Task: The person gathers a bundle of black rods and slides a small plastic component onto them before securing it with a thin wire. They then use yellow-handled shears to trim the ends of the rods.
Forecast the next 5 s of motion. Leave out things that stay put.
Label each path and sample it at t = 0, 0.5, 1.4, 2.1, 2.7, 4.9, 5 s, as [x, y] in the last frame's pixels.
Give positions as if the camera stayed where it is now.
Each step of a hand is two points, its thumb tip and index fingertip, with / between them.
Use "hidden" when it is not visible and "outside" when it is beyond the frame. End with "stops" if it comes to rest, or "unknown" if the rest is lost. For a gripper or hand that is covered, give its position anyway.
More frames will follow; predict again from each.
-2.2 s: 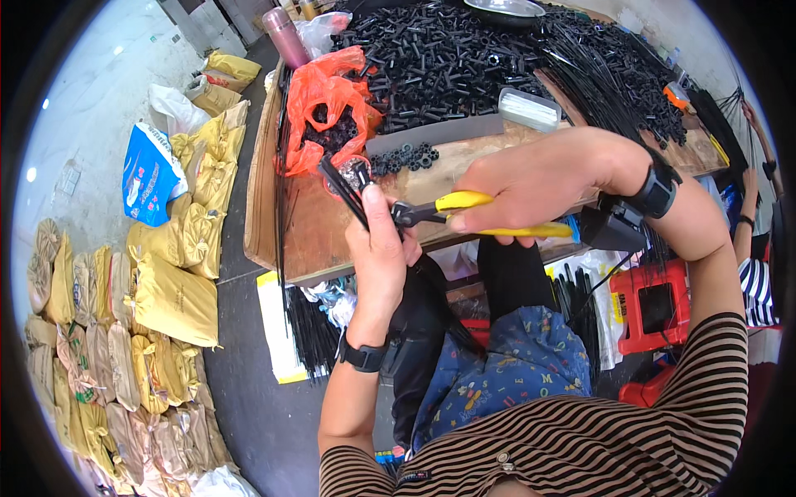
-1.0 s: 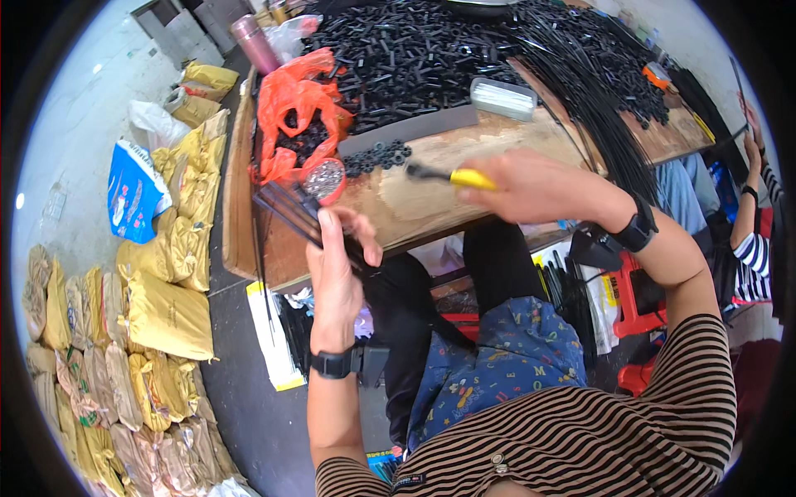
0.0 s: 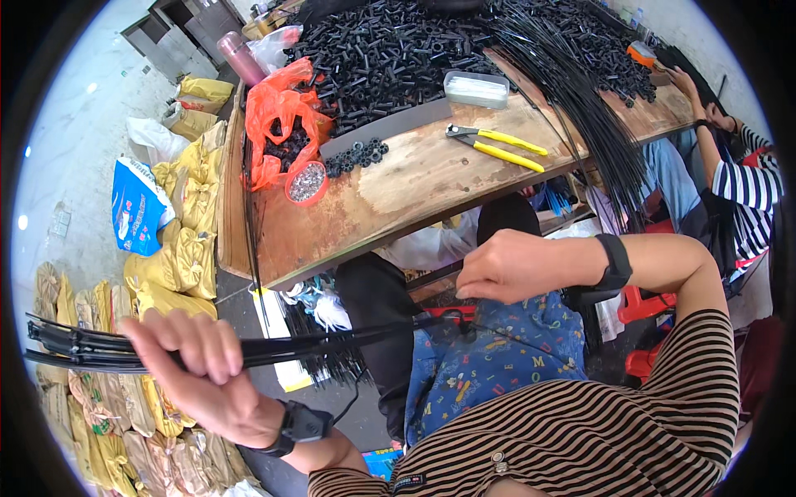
bundle of black rods with plastic runner: [243, 352] [239, 424] [502, 265] [409, 211] [406, 217] [407, 210] [406, 210]
left hand: [125, 327]/[169, 355] [100, 414]/[148, 445] [252, 292]/[293, 308] [318, 51]/[346, 75] [321, 67]/[355, 76] [323, 73]/[347, 108] [320, 75]/[344, 109]
right hand: [469, 296]/[473, 288] [411, 170]/[397, 178] [639, 223]/[574, 201] [372, 220]/[406, 220] [385, 232]/[416, 216] [367, 87]/[365, 112] [372, 79]/[364, 108]

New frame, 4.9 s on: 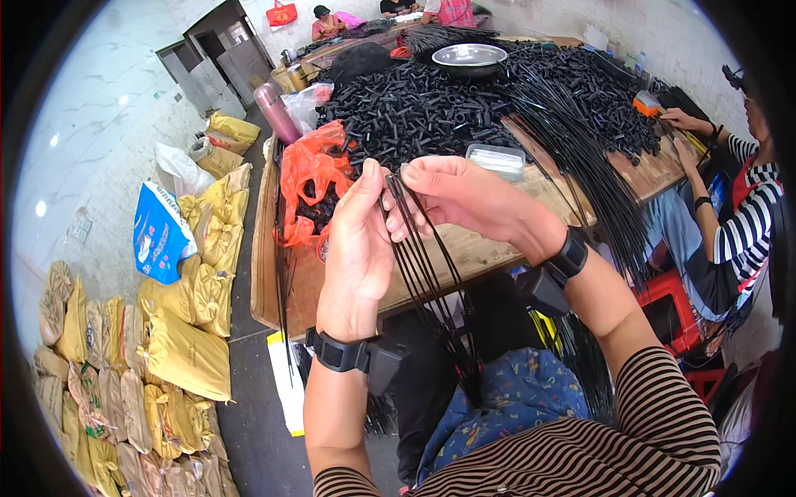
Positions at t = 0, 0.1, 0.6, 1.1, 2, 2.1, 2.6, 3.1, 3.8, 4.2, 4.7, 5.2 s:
bundle of black rods with plastic runner: [435, 286] [434, 285] [437, 282] [441, 283] [466, 271] [464, 272] [454, 269] [448, 278] [428, 285] [429, 284] [426, 287] [425, 290]
thin metal wire: [396, 175] [394, 175] [395, 176] [397, 177] [439, 143] [435, 144] [422, 151] [409, 157] [382, 178] [383, 177] [381, 179] [375, 180]
left hand: [368, 158]/[387, 192] [364, 158]/[384, 192] [366, 165]/[400, 180] [374, 162]/[389, 177] [333, 200]/[335, 200] [337, 218]/[337, 219] [375, 238]/[369, 225] [376, 238]/[374, 226] [357, 185]/[349, 162] [358, 187]/[353, 167] [360, 193]/[358, 170] [350, 194]/[351, 173]
right hand: [405, 176]/[402, 197] [410, 169]/[402, 193] [408, 161]/[391, 187] [399, 187]/[400, 199] [457, 136]/[457, 150] [452, 134]/[452, 149] [440, 143]/[444, 161] [425, 146]/[423, 164] [378, 216]/[380, 210] [375, 210]/[386, 215] [375, 213]/[377, 221] [367, 214]/[370, 218]

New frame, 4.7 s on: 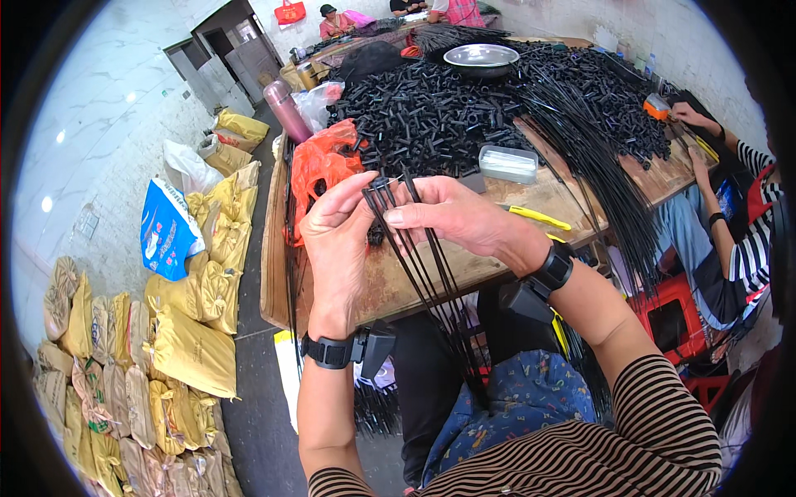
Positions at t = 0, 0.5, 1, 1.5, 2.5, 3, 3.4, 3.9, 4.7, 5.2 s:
yellow-handled shears: [529, 217] [529, 217] [529, 217] [529, 217] [529, 217] [529, 217] [529, 217] [529, 217] [510, 213] [483, 191]
thin metal wire: [396, 181] [390, 182] [390, 180] [391, 182] [393, 167] [393, 168] [383, 168] [388, 177] [390, 184] [397, 178]
left hand: [373, 195]/[372, 172] [364, 196]/[365, 175] [361, 193]/[366, 170] [357, 199]/[369, 172] [382, 187]/[378, 162] [387, 182]/[383, 163] [371, 175]/[380, 152] [384, 185]/[379, 169] [399, 188]/[392, 172] [372, 171]/[400, 165]
right hand: [389, 216]/[391, 223] [382, 217]/[384, 220] [394, 226]/[401, 235] [395, 227]/[400, 237] [390, 219]/[406, 225] [386, 219]/[407, 216] [400, 239]/[416, 230] [405, 232]/[424, 224] [513, 217]/[520, 206] [476, 190]/[468, 195]

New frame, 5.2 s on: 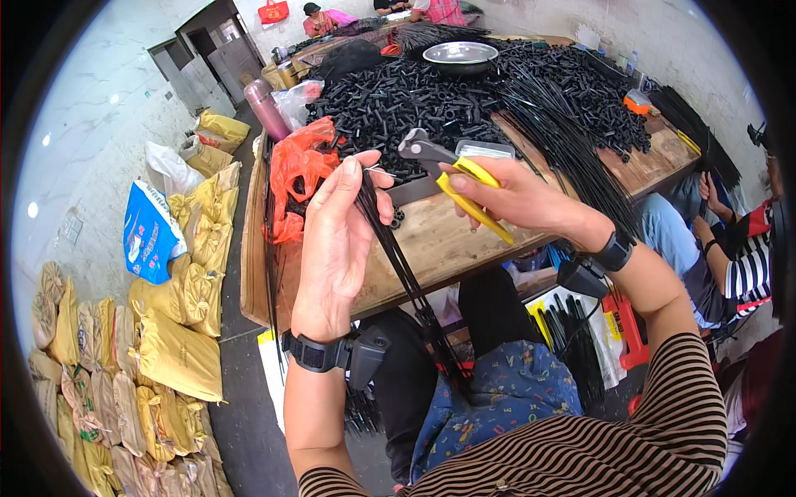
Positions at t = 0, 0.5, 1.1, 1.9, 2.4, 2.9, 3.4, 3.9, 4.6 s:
yellow-handled shears: [460, 180] [449, 171] [452, 201] [438, 190] [438, 203] [436, 197] [445, 201] [442, 212] [411, 197]
bundle of black rods with plastic runner: [413, 286] [412, 287] [414, 282] [403, 291] [399, 290] [402, 294] [406, 296] [403, 297] [383, 303]
left hand: [350, 160]/[377, 155] [361, 159]/[381, 151] [361, 160]/[393, 156] [343, 164]/[374, 162] [338, 169]/[373, 168] [332, 168]/[381, 169] [340, 170]/[394, 176] [337, 173]/[394, 177] [297, 191]/[337, 175]
right hand: [453, 179]/[446, 185] [446, 179]/[421, 144] [459, 241]/[442, 211] [461, 222]/[437, 165] [453, 230]/[436, 227] [459, 192]/[437, 206] [451, 184]/[434, 215] [440, 199]/[428, 246] [408, 194]/[405, 228]

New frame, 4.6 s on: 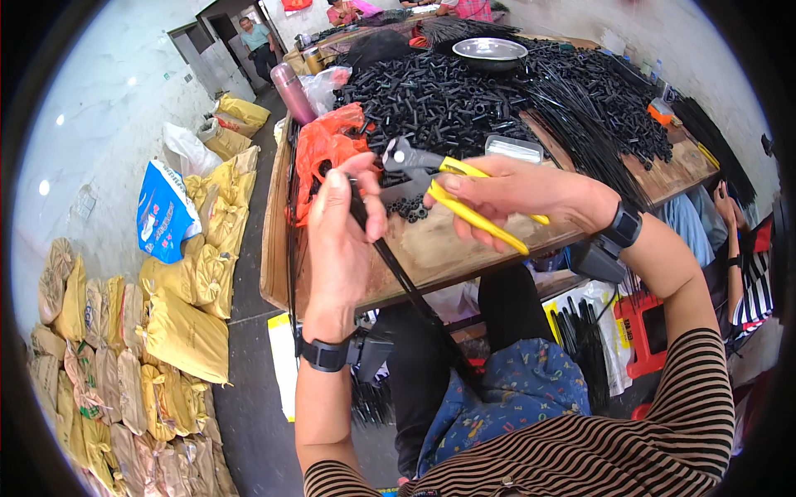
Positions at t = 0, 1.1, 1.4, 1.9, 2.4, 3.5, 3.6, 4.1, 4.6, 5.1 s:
yellow-handled shears: [451, 184] [358, 198] [361, 191] [374, 158] [407, 142] [460, 184] [457, 185] [455, 174] [457, 181] [446, 180]
bundle of black rods with plastic runner: [412, 291] [361, 306] [365, 301] [395, 283] [418, 273] [422, 279] [427, 278] [429, 281] [427, 283] [428, 293]
left hand: [330, 172]/[370, 158] [271, 224]/[301, 207] [280, 216]/[309, 202] [321, 182]/[354, 172] [351, 161]/[386, 152] [355, 162]/[397, 164] [360, 160]/[400, 167] [368, 159]/[402, 168] [358, 162]/[394, 172] [368, 167]/[402, 178]
right hand: [444, 182]/[437, 216] [363, 219]/[364, 204] [357, 213]/[360, 204] [352, 182]/[354, 170] [382, 164]/[376, 158] [432, 180]/[449, 200] [437, 193]/[457, 208] [443, 182]/[461, 194] [441, 191]/[460, 198] [447, 193]/[460, 190]

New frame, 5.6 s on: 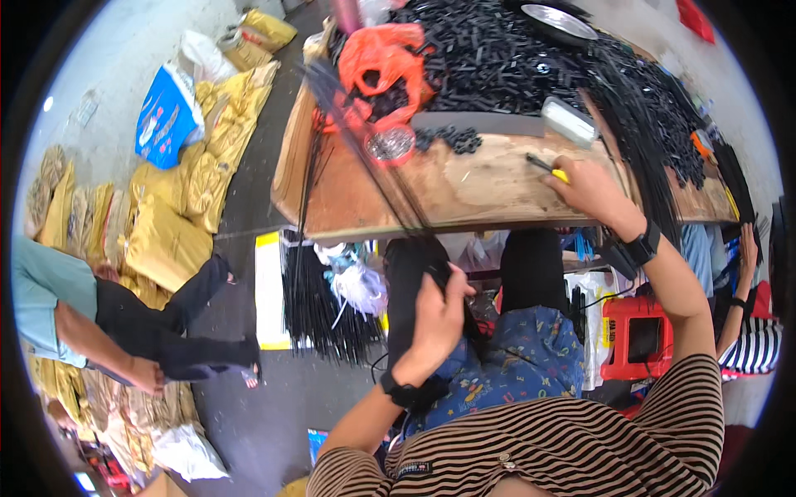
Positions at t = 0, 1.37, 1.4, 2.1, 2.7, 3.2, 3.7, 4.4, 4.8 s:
yellow-handled shears: [560, 175] [553, 178] [553, 178] [553, 178] [553, 178] [553, 178] [553, 178] [595, 177] [616, 176]
bunch of loose black rods: hidden [649, 158] [649, 158] [651, 189] [649, 179] [657, 194] [668, 136] [669, 93] [652, 75]
left hand: [459, 272]/[465, 285] [390, 371]/[393, 340] [402, 373]/[407, 340] [508, 361]/[524, 323] [491, 355]/[505, 320] [507, 353]/[524, 320] [552, 265]/[552, 244] [591, 184]/[579, 162] [623, 69]/[595, 75]
right hand: [550, 182]/[560, 173] [573, 169]/[594, 157] [589, 164]/[610, 154] [623, 172]/[639, 168] [631, 157]/[633, 170] [625, 157]/[623, 162] [654, 94]/[645, 102] [633, 66]/[631, 85] [629, 69]/[601, 87]

